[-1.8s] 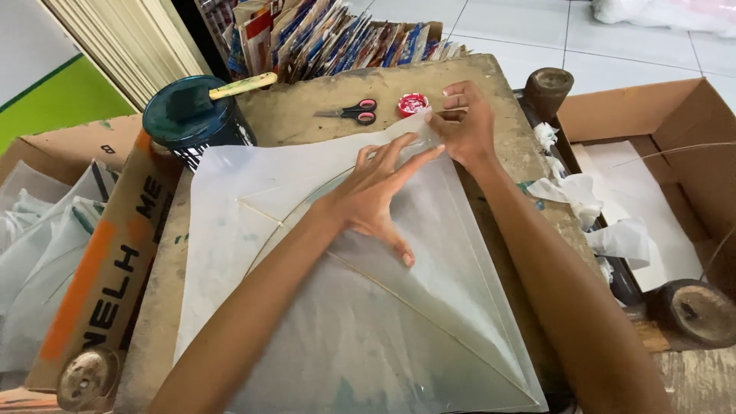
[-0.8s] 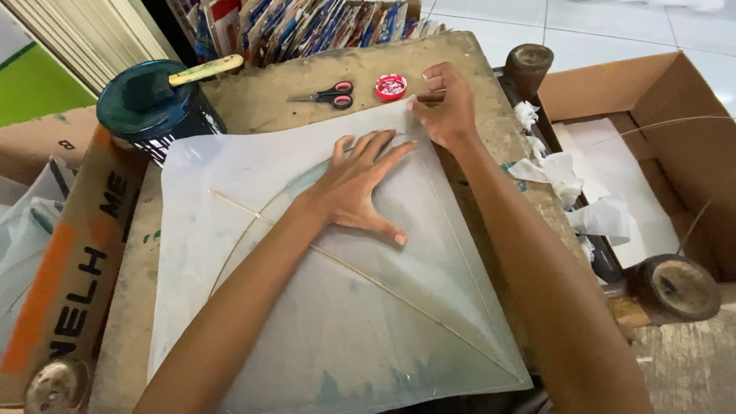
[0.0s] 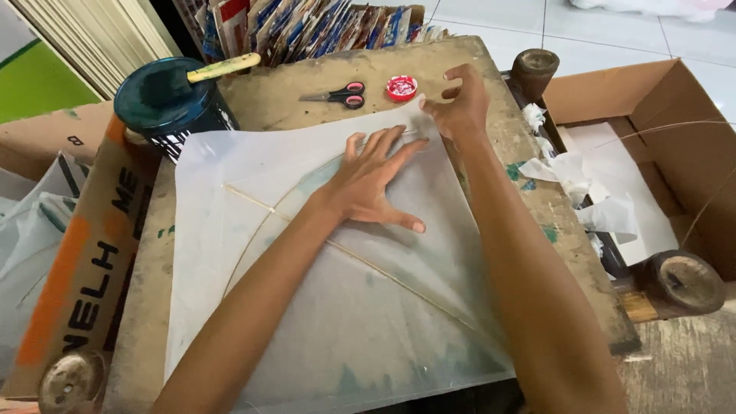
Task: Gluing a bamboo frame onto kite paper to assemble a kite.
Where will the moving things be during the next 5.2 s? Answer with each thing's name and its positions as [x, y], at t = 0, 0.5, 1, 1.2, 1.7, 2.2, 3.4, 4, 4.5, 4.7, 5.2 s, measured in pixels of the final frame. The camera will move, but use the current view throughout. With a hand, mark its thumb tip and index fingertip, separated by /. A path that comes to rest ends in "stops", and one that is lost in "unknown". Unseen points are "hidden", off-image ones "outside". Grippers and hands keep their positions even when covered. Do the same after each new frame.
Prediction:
left hand: [424, 231]/[426, 143] [426, 203]/[423, 146] [426, 199]/[423, 147] [426, 199]/[421, 145] [427, 207]/[420, 145] [427, 218]/[424, 145] [432, 213]/[424, 150] [430, 206]/[416, 133] [425, 204]/[414, 138] [429, 205]/[416, 134] [426, 205]/[410, 135]
right hand: [418, 101]/[444, 79] [416, 106]/[442, 80] [417, 106]/[438, 80] [416, 105]/[437, 80] [416, 106]/[435, 80] [417, 104]/[432, 79] [438, 101]/[453, 75] [420, 126]/[428, 89] [436, 136]/[411, 94] stops

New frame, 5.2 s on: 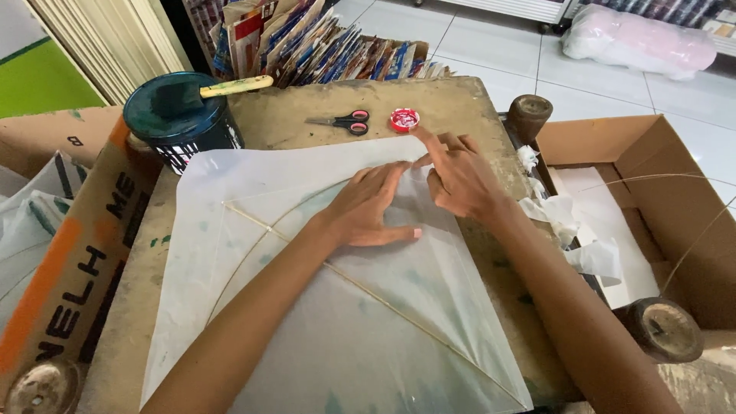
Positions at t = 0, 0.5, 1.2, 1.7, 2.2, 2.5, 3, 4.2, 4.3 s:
left hand: [423, 236]/[411, 168] [421, 236]/[412, 169] [422, 236]/[412, 170] [424, 235]/[413, 170] [422, 232]/[409, 166] [425, 231]/[410, 164] [416, 232]/[409, 168] [409, 230]/[404, 176] [410, 230]/[405, 174]

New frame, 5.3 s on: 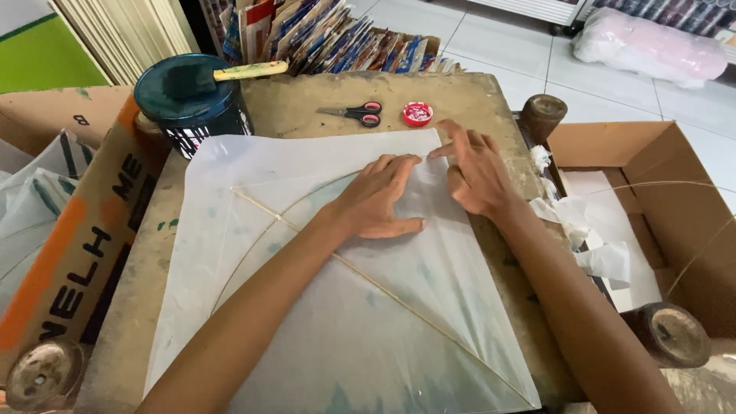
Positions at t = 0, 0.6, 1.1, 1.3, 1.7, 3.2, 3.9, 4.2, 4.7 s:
left hand: [425, 225]/[419, 166] [427, 225]/[420, 167] [425, 225]/[419, 167] [423, 223]/[419, 169] [419, 220]/[418, 160] [377, 179]/[394, 155] [354, 181]/[377, 168] [301, 198]/[326, 185] [284, 209]/[307, 197]
right hand: [457, 173]/[437, 125] [459, 170]/[441, 124] [454, 171]/[433, 126] [449, 173]/[427, 130] [448, 175]/[427, 131] [443, 175]/[421, 136] [439, 179]/[418, 128] [432, 177]/[410, 139] [432, 177]/[412, 140]

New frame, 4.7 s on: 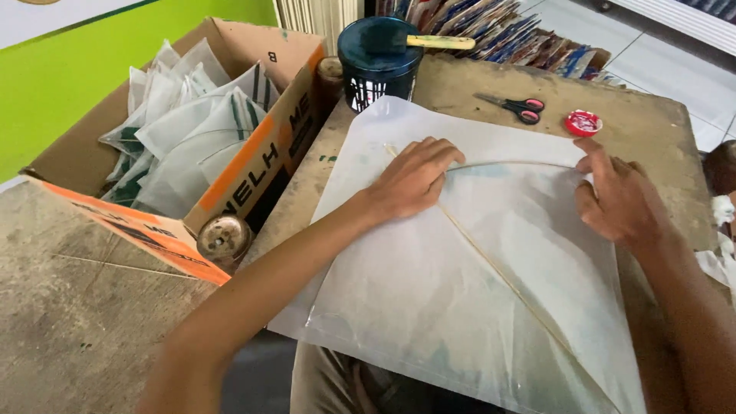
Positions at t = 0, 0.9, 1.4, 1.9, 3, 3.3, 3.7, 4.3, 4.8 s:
bamboo kite frame: [468, 241] [468, 237] [466, 237] [468, 232] [462, 230] stops
left hand: [435, 172]/[460, 167] [426, 179]/[391, 129] [427, 176]/[397, 146] [427, 176]/[397, 141] [398, 182]/[398, 155] [399, 183]/[397, 162] [388, 175]/[395, 164] [381, 175]/[392, 169] [374, 166]/[395, 155]
right hand: [587, 188]/[576, 145] [574, 180]/[567, 142] [571, 180]/[566, 146] [509, 176]/[501, 149] [423, 174]/[406, 143] [424, 177]/[411, 141] [429, 177]/[416, 142] stops

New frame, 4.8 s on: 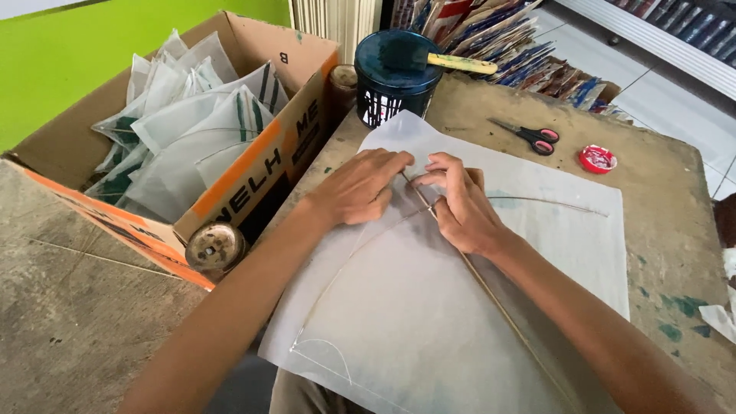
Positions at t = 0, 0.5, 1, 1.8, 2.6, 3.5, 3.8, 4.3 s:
translucent white kite paper: [458, 273] [457, 273] [458, 273] [455, 273] [451, 274] [452, 278] [457, 276] [466, 288]
bamboo kite frame: [466, 259] [466, 260] [467, 261] [467, 261] [469, 265] [467, 265] [466, 265] [472, 285]
left hand: [381, 188]/[402, 178] [376, 194]/[400, 177] [378, 192]/[400, 172] [373, 186]/[399, 173] [380, 193]/[399, 186] [398, 201]/[406, 180] [405, 201]/[409, 177] [530, 224]/[546, 204]
right hand: [442, 203]/[427, 164] [433, 204]/[424, 164] [439, 199]/[431, 160] [434, 203]/[424, 166] [436, 205]/[425, 170] [476, 177]/[495, 147] [523, 154]/[539, 135] [638, 225]/[621, 198]

